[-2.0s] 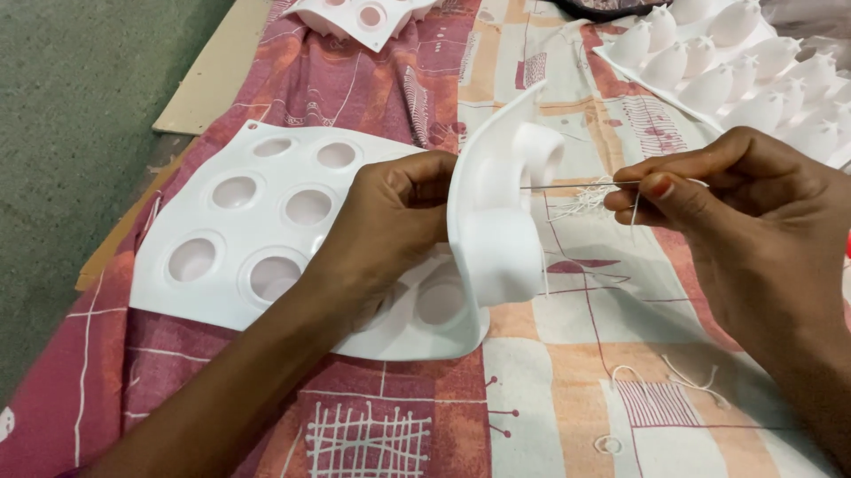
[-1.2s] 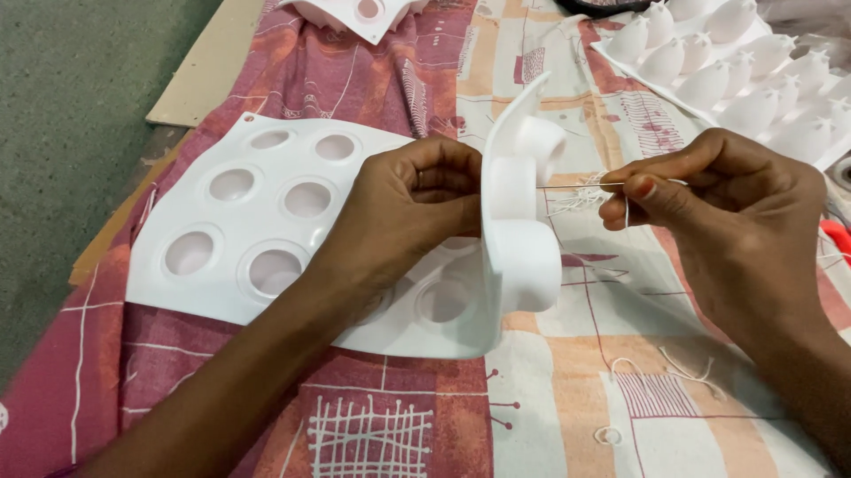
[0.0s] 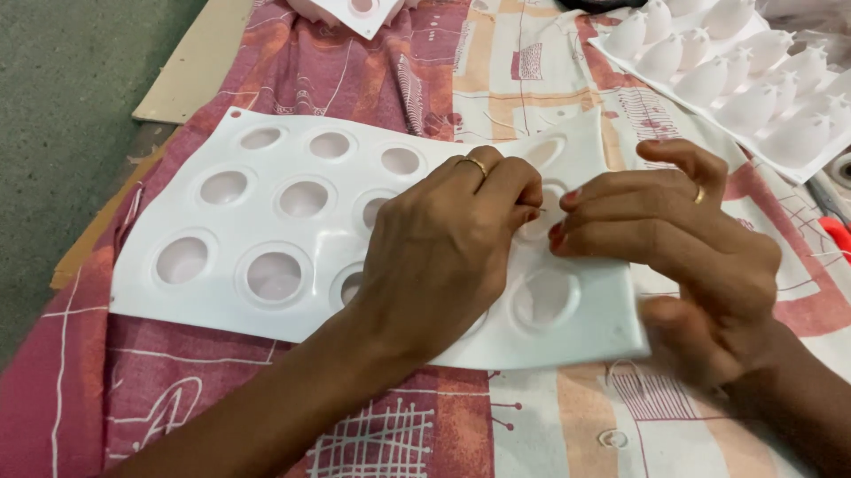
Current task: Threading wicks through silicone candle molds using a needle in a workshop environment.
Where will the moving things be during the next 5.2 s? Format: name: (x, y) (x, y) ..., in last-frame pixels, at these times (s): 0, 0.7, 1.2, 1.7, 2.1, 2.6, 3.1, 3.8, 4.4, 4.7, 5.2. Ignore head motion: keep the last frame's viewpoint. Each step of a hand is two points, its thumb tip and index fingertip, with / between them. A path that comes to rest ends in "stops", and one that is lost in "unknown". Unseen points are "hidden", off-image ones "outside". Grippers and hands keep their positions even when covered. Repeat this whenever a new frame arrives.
long metal needle: (543, 210) (554, 221) (561, 228) (606, 198) (659, 176) hidden hidden (644, 153) (628, 165) (686, 121) hidden
left hand: (526, 204)/(523, 194) (537, 228)/(534, 220) (556, 268)/(549, 209) (547, 277)/(543, 225) (550, 268)/(538, 235) (559, 256)/(528, 259) (546, 253)/(511, 267) (524, 265)/(529, 266) (526, 246)/(538, 246) (532, 249)/(543, 239) (539, 262)/(533, 233)
right hand: (636, 260)/(581, 226) (554, 256)/(559, 219) (585, 227)/(574, 202) (632, 193)/(628, 178) (716, 145)/(726, 128) (670, 177)/(649, 170) (632, 190)/(611, 204) (653, 170)/(632, 169) (636, 169)/(626, 179) (671, 155)/(649, 162) (601, 244)/(581, 236)

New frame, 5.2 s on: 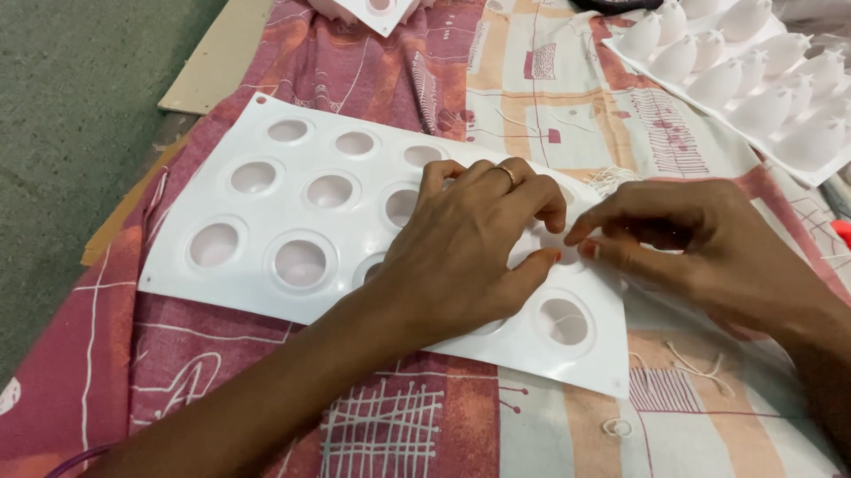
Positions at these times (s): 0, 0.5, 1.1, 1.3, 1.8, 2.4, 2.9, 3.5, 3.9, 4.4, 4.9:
short white wick: hidden hidden hidden hidden hidden hidden hidden (542, 273) (559, 255) (553, 250) (549, 245)
left hand: (553, 255)/(548, 226) (555, 274)/(561, 252) (550, 249)/(547, 258) (552, 260)/(554, 272) (562, 259)/(563, 271) (559, 259)/(553, 270) (555, 267)/(546, 276) (526, 260)/(541, 267) (549, 262)/(555, 250) (560, 236)/(560, 228) (559, 218)/(564, 216)
right hand: (613, 241)/(592, 233) (606, 256)/(598, 252) (638, 193)/(627, 186) (650, 190)/(639, 184) (655, 182)/(645, 176) (657, 172)/(653, 177) (659, 175)/(653, 176) (653, 176)/(644, 173) (662, 175)/(649, 172) (784, 98)/(741, 108) (771, 99)/(745, 103)

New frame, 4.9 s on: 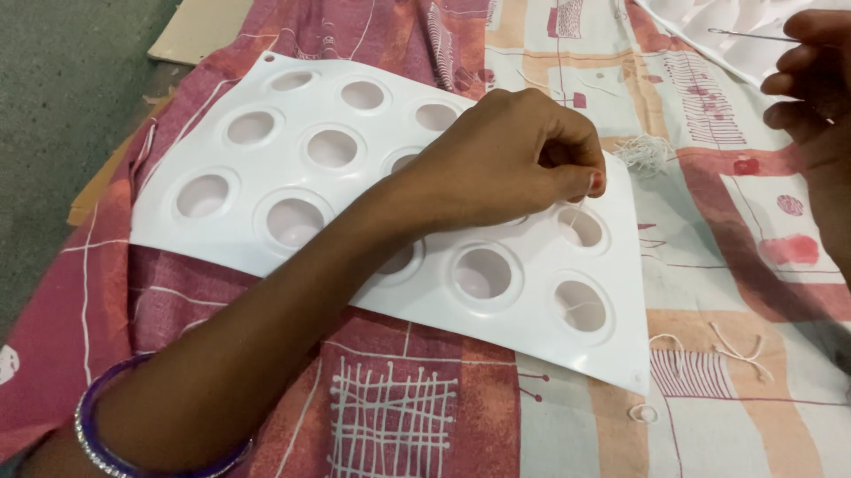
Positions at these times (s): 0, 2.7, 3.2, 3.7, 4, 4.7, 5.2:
long metal needle: (755, 36) (632, 144) (608, 105) (600, 108) (593, 97) (625, 126) (613, 281)
short white wick: (580, 210) (586, 235) stops
bundle of white wicks: (645, 154) hidden (636, 178) (675, 170) (694, 164) (711, 262) (715, 252)
left hand: (588, 182)/(592, 181) (647, 199)/(616, 179) (628, 185)/(617, 145) (633, 160)/(603, 165) (641, 146)/(596, 169) (650, 155)/(614, 196) (627, 330)/(591, 300)
right hand: (834, 55)/(801, 62) (653, 194)/(650, 149) (639, 176)/(662, 165) (671, 172)/(686, 154) (691, 168)/(700, 154) (717, 303)/(714, 245) (734, 338)/(766, 256)

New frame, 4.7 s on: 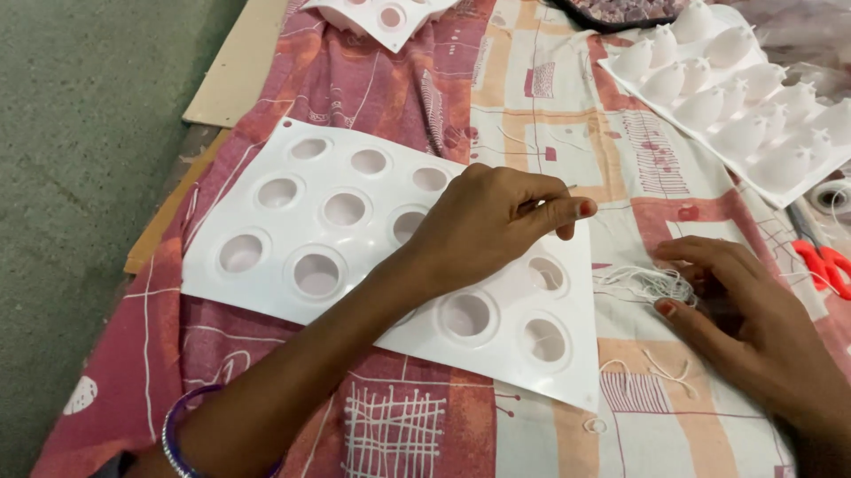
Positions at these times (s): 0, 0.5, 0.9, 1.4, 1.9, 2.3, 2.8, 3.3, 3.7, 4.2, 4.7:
long metal needle: (564, 189) (556, 311) (554, 319) (551, 330) (548, 340) (559, 341) (560, 328) (551, 316) (552, 318) (553, 308) (553, 299)
bundle of white wicks: (652, 284) (648, 279) (648, 279) (648, 279) (648, 279) (648, 279) (648, 279) (648, 279) (648, 279) (645, 276) (674, 282)
short white wick: hidden (579, 336) (562, 329) (559, 332) (573, 339) (581, 340) (583, 339) (576, 320) (574, 318) (626, 323) (617, 294)
left hand: (581, 213)/(561, 240) (566, 348)/(540, 326) (520, 330)/(520, 310) (519, 322)/(510, 314) (521, 337)/(529, 316) (547, 329)/(544, 308) (543, 324)/(541, 318) (541, 306)/(536, 301) (547, 305)/(536, 306) (636, 306)/(595, 310) (592, 288)/(571, 295)
right hand: (656, 319)/(654, 270) (661, 349)/(681, 283) (599, 367)/(606, 320) (603, 362)/(604, 346) (617, 356)/(615, 345) (619, 353)/(619, 347) (626, 357)/(623, 351) (666, 350)/(668, 337) (716, 333)/(723, 297) (661, 286)/(665, 234) (674, 290)/(667, 261)

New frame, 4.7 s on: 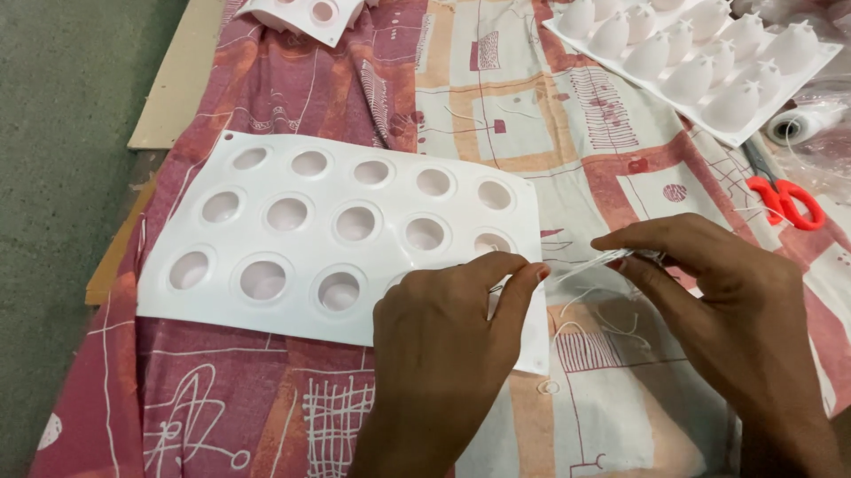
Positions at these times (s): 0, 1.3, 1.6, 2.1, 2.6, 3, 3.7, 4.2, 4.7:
long metal needle: (497, 288) hidden hidden hidden hidden hidden hidden hidden (241, 278)
bundle of white wicks: (622, 256) (654, 236) stops
short white wick: (558, 278) (514, 296) (532, 296) (489, 306) (486, 254) (529, 215) (518, 230) (496, 239) (487, 237)
left hand: (532, 274)/(516, 282) (498, 295)/(481, 296) (503, 304)/(479, 307) (480, 282)/(466, 290) (474, 232)/(469, 240) (423, 159)/(432, 197) (415, 205)/(461, 180) (412, 219)/(449, 156) (710, 337)/(741, 294)
right hand: (624, 263)/(615, 234) (532, 309)/(517, 259) (567, 307)/(562, 286) (619, 249)/(644, 196) (514, 243)/(509, 217) (512, 168)/(511, 156) (509, 189)/(506, 203) (482, 205)/(475, 220) (468, 203)/(469, 196)

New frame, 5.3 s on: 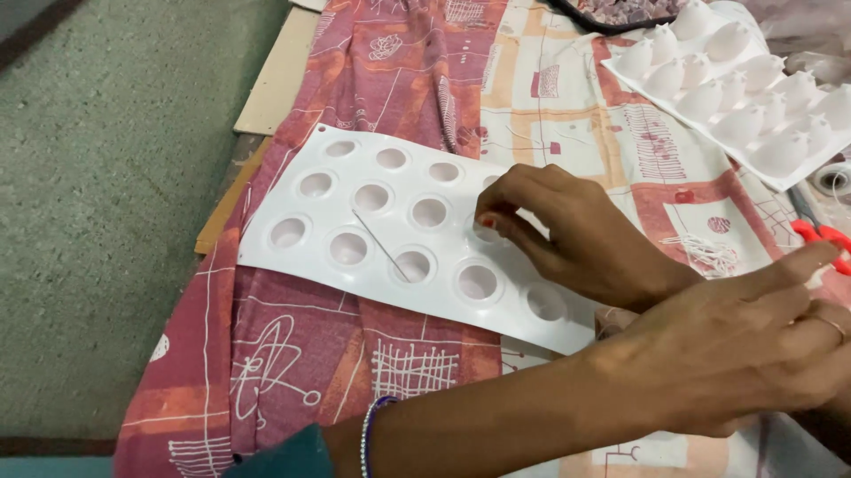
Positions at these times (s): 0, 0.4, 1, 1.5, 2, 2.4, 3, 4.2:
long metal needle: (380, 246) (380, 246) (380, 246) (380, 246) (392, 265) (431, 283) (448, 274) (481, 200)
short white wick: (534, 237) (528, 235) (523, 241) (524, 236) (523, 240) (526, 245) (528, 243) (518, 225)
left hand: (769, 353)/(791, 339) (532, 282)/(530, 160) (364, 205)/(345, 213) (378, 239)/(333, 230) (359, 219)/(343, 180) (402, 168)/(378, 139) (460, 283)/(463, 262) (465, 196)/(465, 188)
right hand: (499, 212)/(498, 200) (522, 228)/(510, 204) (517, 201)/(514, 211) (517, 203)/(511, 213) (517, 203)/(510, 210) (515, 209)/(509, 213) (516, 212)/(508, 213) (530, 204)/(516, 198)

